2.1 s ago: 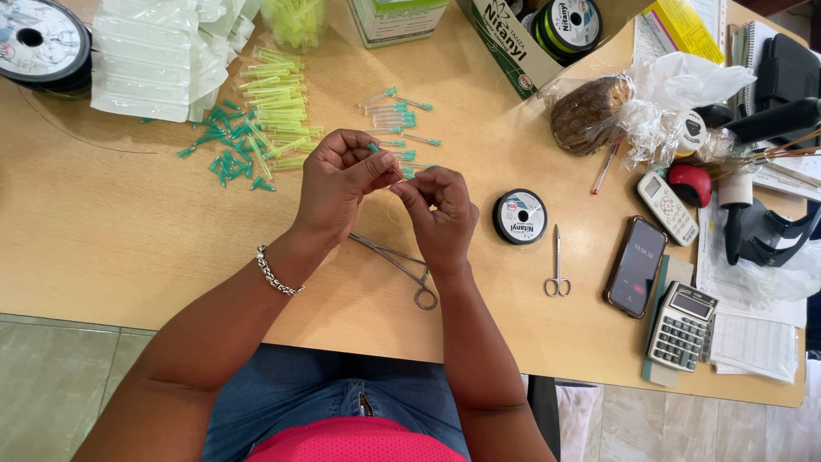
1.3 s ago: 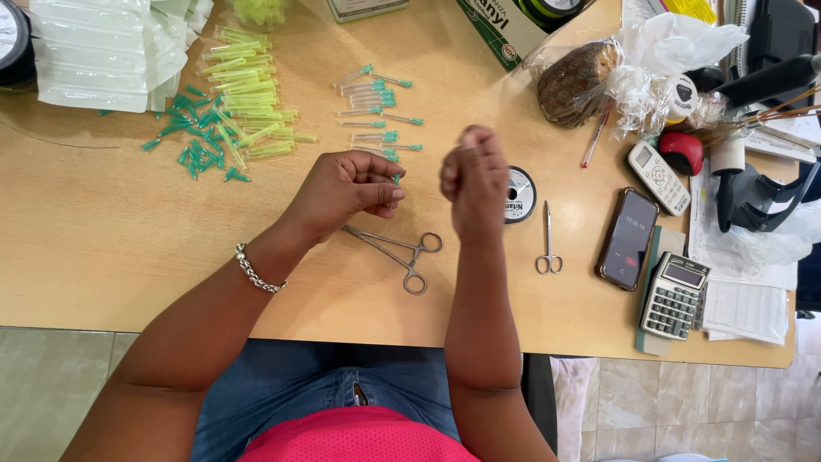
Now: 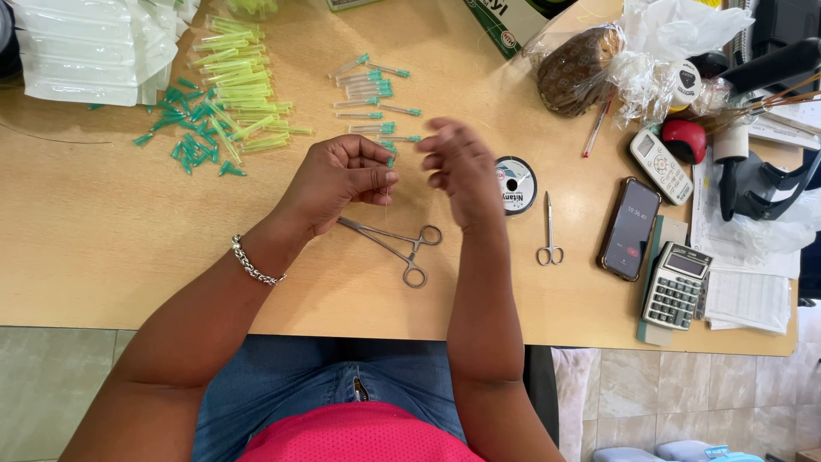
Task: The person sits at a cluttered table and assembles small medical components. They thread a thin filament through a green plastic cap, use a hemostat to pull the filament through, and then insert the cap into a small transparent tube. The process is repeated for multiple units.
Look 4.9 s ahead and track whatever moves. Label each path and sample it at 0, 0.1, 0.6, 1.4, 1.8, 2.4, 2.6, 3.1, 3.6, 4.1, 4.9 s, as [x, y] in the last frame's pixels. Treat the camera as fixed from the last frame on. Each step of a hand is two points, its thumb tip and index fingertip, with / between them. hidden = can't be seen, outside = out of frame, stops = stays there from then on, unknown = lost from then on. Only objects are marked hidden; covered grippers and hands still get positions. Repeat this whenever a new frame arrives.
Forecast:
steel hemostat: [394, 245] [394, 245] [394, 245] [394, 245] [394, 245] [394, 245] [394, 245] [394, 245] [383, 249] [401, 241] [347, 172]
green plastic needle cap: [390, 163] [391, 164] [392, 165] [392, 165] [392, 166] [393, 167] [393, 167] [374, 139] [347, 119] [323, 102] [329, 103]
thin yellowish filament: [389, 205] [387, 215] [389, 219] [409, 182] [398, 158] [398, 158] [398, 159] [384, 155] hidden hidden hidden
thin metal needle: [387, 194] [387, 195] [388, 197] [388, 198] [388, 198] [389, 199] [389, 199] [378, 172] hidden hidden [337, 104]
left hand: [396, 178]/[390, 162] [397, 180]/[391, 165] [397, 180]/[390, 165] [398, 180]/[391, 166] [398, 181]/[391, 165] [399, 182]/[392, 166] [399, 182]/[392, 166] [377, 145]/[371, 139] [340, 113]/[334, 111] [319, 101]/[303, 97] [323, 95]/[313, 100]
right hand: [444, 130]/[438, 126] [404, 148]/[404, 140] [410, 145]/[411, 136] [411, 143]/[412, 138] [404, 146]/[406, 143] [407, 143]/[409, 143] [409, 141]/[410, 142] [399, 166]/[395, 158] [423, 292]/[422, 249] [425, 288]/[438, 265] [333, 227]/[334, 221]

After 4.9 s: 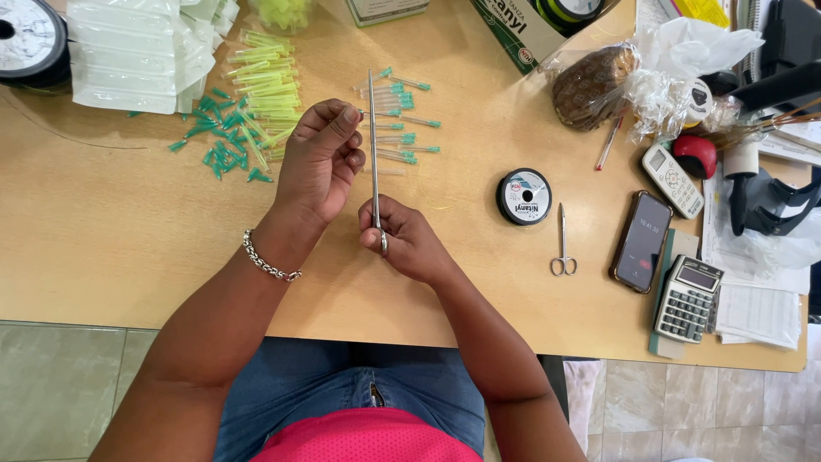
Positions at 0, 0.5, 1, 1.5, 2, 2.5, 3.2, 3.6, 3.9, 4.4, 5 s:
steel hemostat: [375, 180] [389, 179] [388, 179] [384, 182] [384, 182] [387, 181] [380, 183] [386, 187] [402, 200] [398, 254] [408, 257]
green plastic needle cap: [361, 114] [374, 114] [371, 115] [370, 115] [370, 116] [372, 115] [370, 123] [375, 124] [341, 91] [374, 120] [412, 158]
thin yellowish filament: hidden hidden [431, 205] [432, 204] [433, 203] [433, 205] hidden hidden hidden [425, 206] [427, 165]
thin metal needle: [368, 115] [381, 116] [379, 116] [377, 117] [377, 117] [379, 117] hidden hidden hidden hidden [422, 158]
left hand: [356, 107]/[345, 111] [367, 113]/[366, 112] [367, 115]/[367, 117] [369, 116]/[367, 119] [368, 116]/[366, 120] [367, 115]/[369, 121] [371, 122]/[363, 138] [374, 120]/[370, 135] [338, 95]/[348, 95] [367, 116]/[377, 121] [406, 155]/[407, 168]
right hand: [359, 233]/[359, 227] [372, 232]/[377, 226] [376, 235]/[375, 229] [375, 237]/[372, 232] [375, 239]/[372, 233] [374, 233]/[376, 233] [355, 228]/[378, 227] [375, 252]/[371, 247] [393, 272]/[409, 237] [431, 266]/[425, 245] [427, 159]/[430, 163]

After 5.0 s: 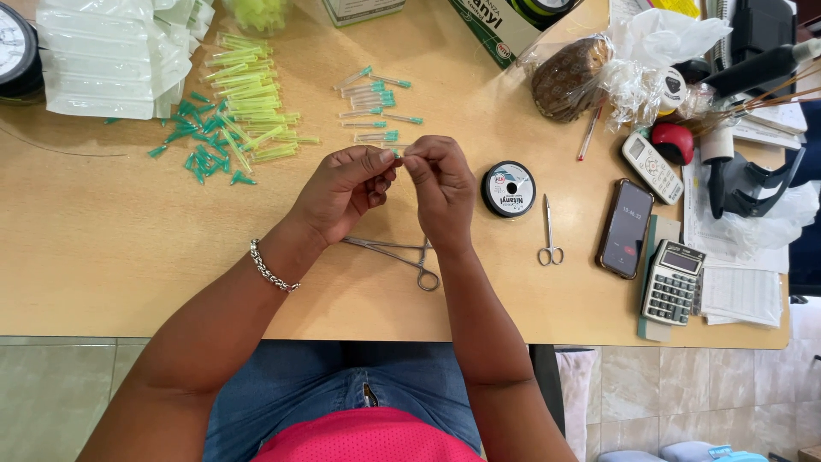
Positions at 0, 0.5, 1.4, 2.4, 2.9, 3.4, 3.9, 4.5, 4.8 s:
green plastic needle cap: [395, 153] [321, 92] hidden [384, 202] stops
thin metal needle: [405, 153] hidden hidden hidden [384, 157] [394, 172] stops
left hand: [389, 151]/[392, 163] [311, 92]/[315, 98] [402, 191]/[390, 158] [374, 165]/[366, 172] [382, 163]/[380, 159] [389, 179]/[392, 175] stops
right hand: [411, 153]/[413, 158] [722, 204]/[723, 207] [418, 136]/[427, 138] [395, 158]/[397, 172] [414, 156]/[412, 154] [407, 150]/[400, 153] [406, 155]/[406, 160] stops

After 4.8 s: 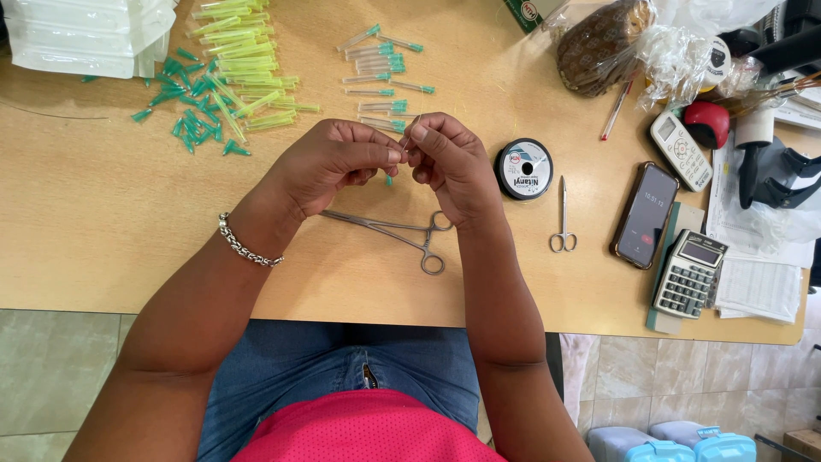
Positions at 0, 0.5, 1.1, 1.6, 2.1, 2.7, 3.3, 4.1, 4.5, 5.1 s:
steel hemostat: [398, 232] [398, 232] [398, 232] [398, 232] [393, 232] [410, 250] [434, 199] [406, 172] stops
thin metal needle: [403, 151] [403, 151] [403, 152] [400, 146] [397, 141] [392, 125] [388, 117] [398, 128] stops
left hand: [398, 155]/[404, 153] [397, 156]/[404, 152] [397, 156]/[404, 152] [395, 152]/[401, 148] [390, 143]/[397, 139] [385, 127]/[391, 123] [384, 115]/[386, 110] [392, 131]/[397, 128] stops
right hand: [416, 128]/[415, 133] [415, 129]/[415, 134] [417, 125]/[417, 131] [429, 118]/[413, 119] [435, 263]/[432, 222] [454, 274]/[451, 249] [419, 280]/[397, 235] [469, 232]/[383, 229] [459, 232]/[392, 234] [433, 222]/[400, 240]

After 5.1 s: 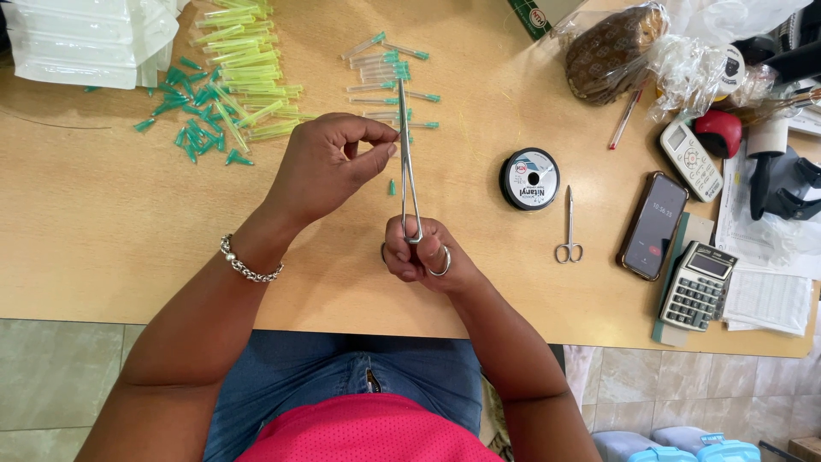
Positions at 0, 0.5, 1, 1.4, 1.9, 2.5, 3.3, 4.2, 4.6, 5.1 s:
steel hemostat: [409, 187] [406, 192] [411, 189] [410, 190] [408, 191] [408, 191] [408, 191] [415, 191] [404, 264] [404, 242]
thin metal needle: [399, 141] [376, 109] [396, 142] [400, 147] [395, 145] [394, 145] [393, 146] [394, 146] [370, 123] [388, 159]
left hand: [389, 148]/[396, 140] [372, 117]/[379, 112] [399, 147]/[394, 137] [403, 154]/[400, 144] [396, 149]/[395, 142] [392, 151]/[395, 141] [388, 152]/[394, 141] [389, 152]/[394, 135] [364, 131]/[364, 115] [385, 166]/[384, 153]
right hand: [436, 239]/[403, 254] [466, 243]/[385, 253] [484, 232]/[394, 253] [482, 229]/[398, 255] [471, 227]/[405, 256] [470, 223]/[411, 255] [466, 222]/[414, 254] [476, 222]/[404, 251] [430, 310]/[443, 278] [410, 201]/[404, 189]

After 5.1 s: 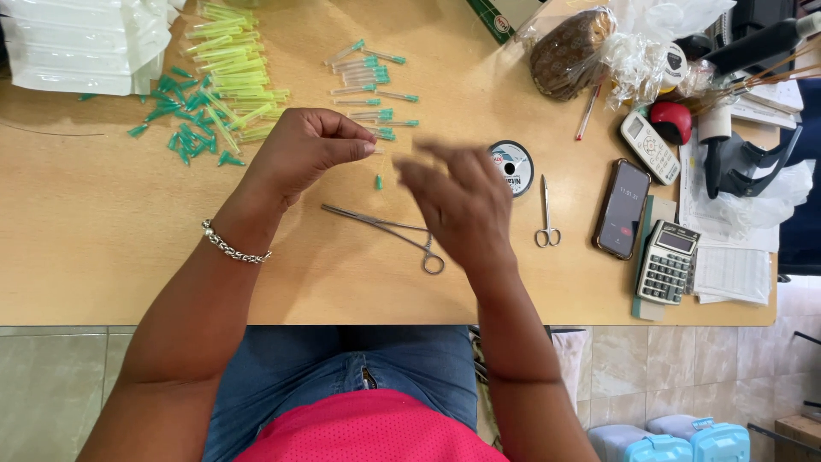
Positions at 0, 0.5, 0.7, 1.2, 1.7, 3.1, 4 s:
thin yellowish filament: hidden [396, 172] [404, 187] [385, 160] [385, 200] [413, 163] [402, 162]
thin metal needle: [377, 145] [388, 164] [393, 170] [380, 134] [370, 136] [402, 182] [399, 165]
left hand: [375, 151]/[373, 140] [384, 173]/[385, 165] [390, 176]/[391, 170] [378, 135]/[384, 126] [372, 130]/[377, 122] [393, 181]/[403, 173] [390, 167]/[403, 158]
right hand: [401, 179]/[394, 169] [402, 143]/[399, 150] [398, 149]/[396, 151] [386, 158]/[389, 153] [384, 167]/[388, 167] [418, 149]/[415, 148] [412, 154]/[412, 156]

